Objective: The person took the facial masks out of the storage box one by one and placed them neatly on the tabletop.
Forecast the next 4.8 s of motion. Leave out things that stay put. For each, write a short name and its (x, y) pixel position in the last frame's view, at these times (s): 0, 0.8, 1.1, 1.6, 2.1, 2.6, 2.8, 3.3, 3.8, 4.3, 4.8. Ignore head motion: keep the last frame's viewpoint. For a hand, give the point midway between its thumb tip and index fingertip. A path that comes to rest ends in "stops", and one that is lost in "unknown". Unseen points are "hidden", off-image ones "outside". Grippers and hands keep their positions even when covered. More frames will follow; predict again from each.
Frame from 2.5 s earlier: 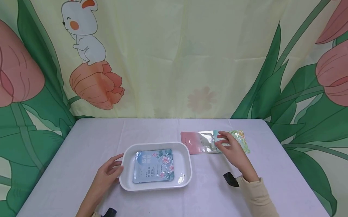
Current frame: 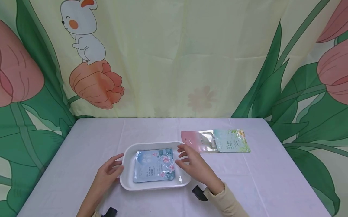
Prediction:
blue floral facial mask packet: (154, 165) (154, 165) (154, 165) (154, 165) (154, 166) (150, 169) stops
right hand: (178, 155) (170, 162) (169, 164) (167, 166) (165, 167) (164, 164) (164, 163) (164, 163) (161, 166) (163, 163) (165, 160)

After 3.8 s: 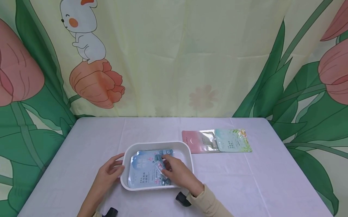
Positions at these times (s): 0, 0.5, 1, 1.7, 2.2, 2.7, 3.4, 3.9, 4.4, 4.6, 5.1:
blue floral facial mask packet: (149, 169) (149, 169) (150, 169) (153, 167) (157, 163) (163, 161) (174, 156) (181, 152) (187, 151) (189, 151) (197, 151)
right hand: (162, 166) (164, 163) (166, 160) (170, 156) (174, 153) (181, 150) (191, 146) (199, 143) (205, 144) (209, 144) (217, 145)

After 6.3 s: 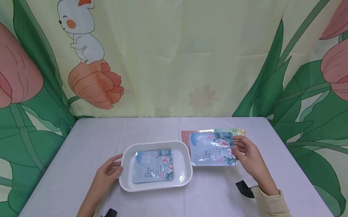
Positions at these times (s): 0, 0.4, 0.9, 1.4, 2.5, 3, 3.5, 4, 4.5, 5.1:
blue floral facial mask packet: (213, 149) (215, 150) (213, 155) (211, 158) (209, 164) stops
right hand: (234, 144) (236, 145) (233, 149) (230, 151) (225, 159) (224, 160) (225, 158) (220, 153) (211, 150) (198, 151)

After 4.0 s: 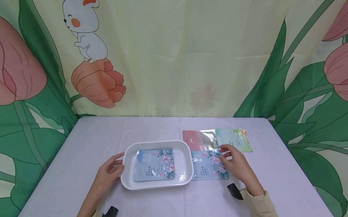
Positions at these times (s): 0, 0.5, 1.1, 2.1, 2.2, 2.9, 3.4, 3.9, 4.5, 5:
right hand: (222, 153) (212, 149) (199, 150) (181, 156) (180, 156) (170, 160) (168, 161) (168, 161) (166, 159) (165, 162)

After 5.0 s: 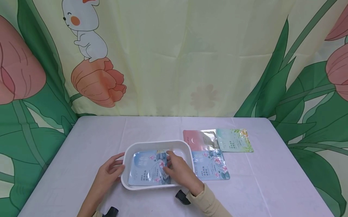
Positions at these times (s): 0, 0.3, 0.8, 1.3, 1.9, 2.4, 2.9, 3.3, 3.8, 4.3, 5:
blue floral facial mask packet: (150, 168) (149, 168) (149, 168) (152, 167) (159, 162) (165, 159) (171, 156) (177, 154) (186, 151) (193, 150) (202, 149)
right hand: (166, 162) (163, 165) (164, 161) (166, 158) (173, 154) (179, 152) (185, 150) (192, 147) (201, 145) (209, 144) (219, 143)

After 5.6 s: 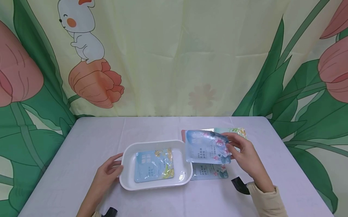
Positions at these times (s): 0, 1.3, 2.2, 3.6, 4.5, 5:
blue floral facial mask packet: (208, 147) (230, 147) (241, 151) (243, 159) stops
right hand: (226, 141) (249, 141) (259, 145) (262, 153) stops

